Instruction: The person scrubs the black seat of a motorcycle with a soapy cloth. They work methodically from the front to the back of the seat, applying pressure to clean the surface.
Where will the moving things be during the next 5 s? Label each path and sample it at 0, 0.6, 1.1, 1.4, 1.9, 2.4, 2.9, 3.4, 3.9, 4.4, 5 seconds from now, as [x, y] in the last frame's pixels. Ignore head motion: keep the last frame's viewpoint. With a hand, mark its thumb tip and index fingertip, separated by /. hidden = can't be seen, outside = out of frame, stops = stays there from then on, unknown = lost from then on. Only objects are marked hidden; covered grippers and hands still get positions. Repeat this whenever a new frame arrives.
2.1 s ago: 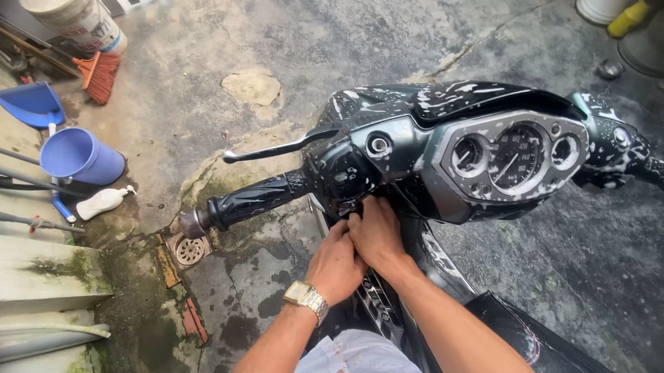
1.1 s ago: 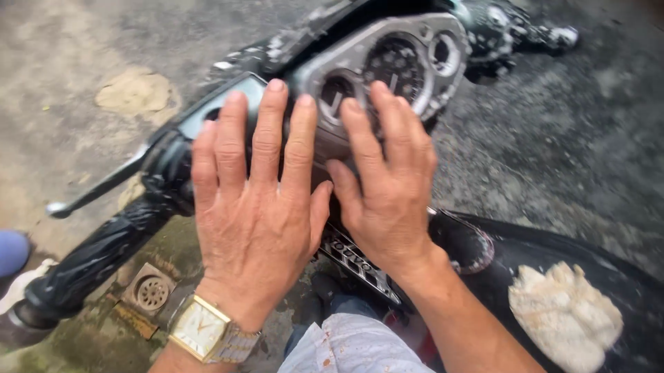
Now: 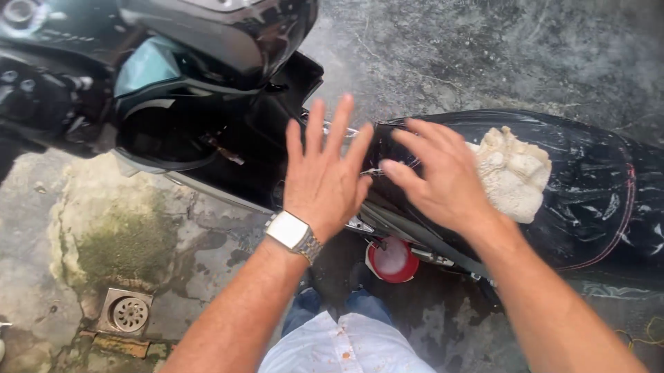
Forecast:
beige soapy cloth: [508, 174] [511, 153] [504, 150] [497, 171] [489, 151] [469, 119] [433, 129] [464, 143] [506, 175] [556, 223] [605, 217]
left hand: [366, 183]/[369, 125] [462, 189]/[447, 156] [501, 172]/[505, 144] [494, 165]/[473, 154] [516, 167]/[513, 126] [527, 123]/[495, 106] [466, 129]/[444, 111] [511, 160]/[492, 120] [543, 199]/[521, 155] [571, 232]/[528, 196] [636, 253]/[634, 203]
right hand: [388, 166]/[395, 134] [473, 171]/[481, 140] [490, 190]/[509, 144] [492, 192]/[514, 143] [541, 172]/[555, 155] [537, 181]/[558, 154] [536, 182]/[558, 154] [537, 182]/[563, 153] [552, 185]/[567, 158] [637, 195]/[661, 168] [639, 191]/outside

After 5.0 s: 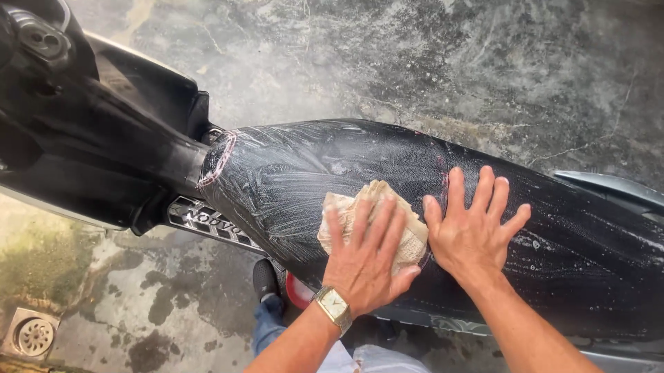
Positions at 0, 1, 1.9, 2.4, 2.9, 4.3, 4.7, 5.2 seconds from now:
left hand: [417, 272]/[403, 212] [384, 306]/[433, 234] [379, 305]/[432, 235] stops

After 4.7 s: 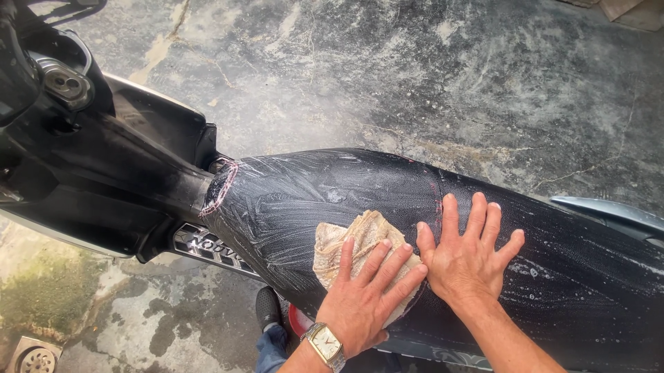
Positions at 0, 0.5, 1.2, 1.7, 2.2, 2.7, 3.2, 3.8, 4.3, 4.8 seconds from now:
beige soapy cloth: [367, 260] [367, 260] [359, 263] [348, 264] [335, 248] [330, 246] [328, 222] [322, 226] [465, 256] [530, 293]
left hand: [379, 341]/[424, 267] [379, 340]/[424, 268] [395, 345]/[410, 260] [403, 310]/[393, 253] [374, 299]/[365, 238] [347, 298]/[366, 250] [362, 261]/[357, 209] [292, 290]/[286, 201] [344, 289]/[338, 223] [417, 305]/[440, 268]
right hand: [424, 228]/[450, 200] [424, 227]/[451, 198] [424, 228]/[451, 199] [424, 229]/[451, 200] [422, 228]/[449, 199] [422, 228]/[449, 199] [424, 227]/[450, 201] [292, 248]/[299, 201] [416, 262]/[462, 233] [481, 301]/[525, 271]

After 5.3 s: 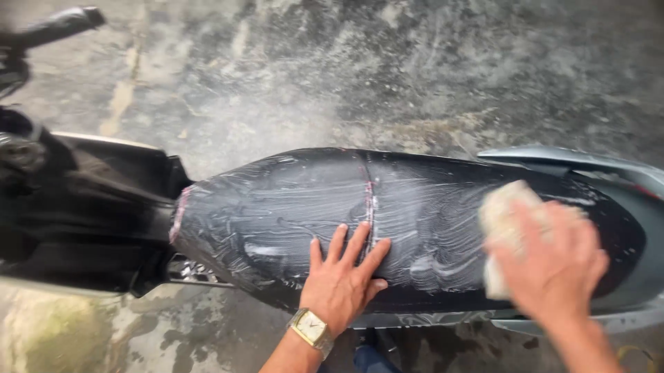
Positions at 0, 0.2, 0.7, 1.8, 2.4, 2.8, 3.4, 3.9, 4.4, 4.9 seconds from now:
beige soapy cloth: [524, 236] [501, 233] [499, 218] [439, 233] [427, 237] [445, 217] [412, 236] [457, 215] [452, 224] [458, 225]
left hand: [385, 285]/[387, 241] [384, 284]/[386, 244] [382, 283]/[384, 243] [382, 285]/[374, 244] [380, 290]/[367, 242] [378, 289]/[364, 239] [378, 288]/[363, 239] [378, 290]/[363, 241] [379, 289]/[362, 238] [378, 288]/[362, 236]
right hand: [488, 250]/[517, 207] [461, 243]/[479, 206] [473, 233]/[485, 189] [420, 256]/[423, 211] [405, 257]/[410, 213] [413, 222]/[431, 185] [397, 247]/[404, 209] [427, 220]/[447, 188] [429, 234]/[443, 196] [439, 243]/[445, 198]

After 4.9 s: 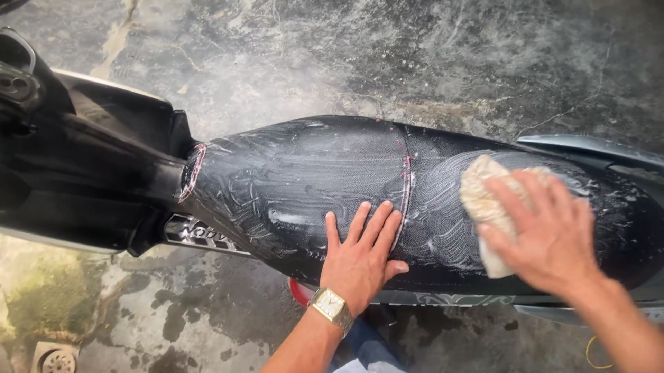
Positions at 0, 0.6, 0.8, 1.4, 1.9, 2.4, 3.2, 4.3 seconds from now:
beige soapy cloth: [503, 210] [495, 209] [497, 206] [480, 218] [548, 205] [541, 217] [525, 223] [536, 210]
right hand: [481, 228]/[489, 181] [476, 221]/[482, 180] [472, 225]/[476, 183] [461, 242]/[461, 194] [516, 207]/[541, 178] [522, 229]/[537, 189] [495, 239]/[509, 199] [507, 219]/[527, 185]

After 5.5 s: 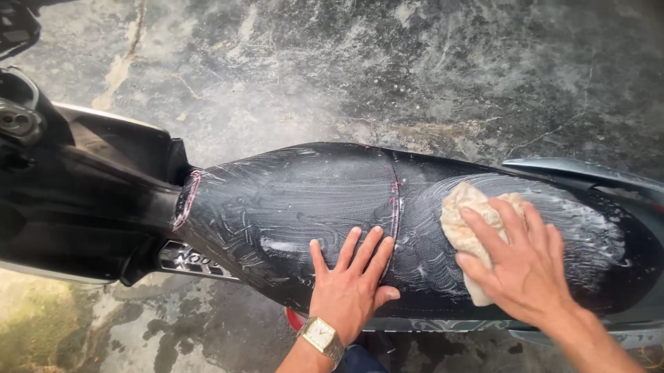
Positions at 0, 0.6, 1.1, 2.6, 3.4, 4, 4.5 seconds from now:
beige soapy cloth: [482, 236] [479, 242] [527, 226] [569, 237] [552, 245] [578, 221] [526, 217]
left hand: [399, 293]/[391, 239] [399, 293]/[391, 239] [400, 292]/[392, 240] [399, 293]/[390, 240] [399, 294]/[389, 240] [419, 283]/[409, 237] [471, 268]/[451, 224]
right hand: [461, 258]/[465, 214] [464, 266]/[463, 219] [493, 228]/[519, 197] [543, 236]/[572, 210] [522, 242]/[553, 219] [555, 211]/[573, 182] [506, 230]/[506, 192]

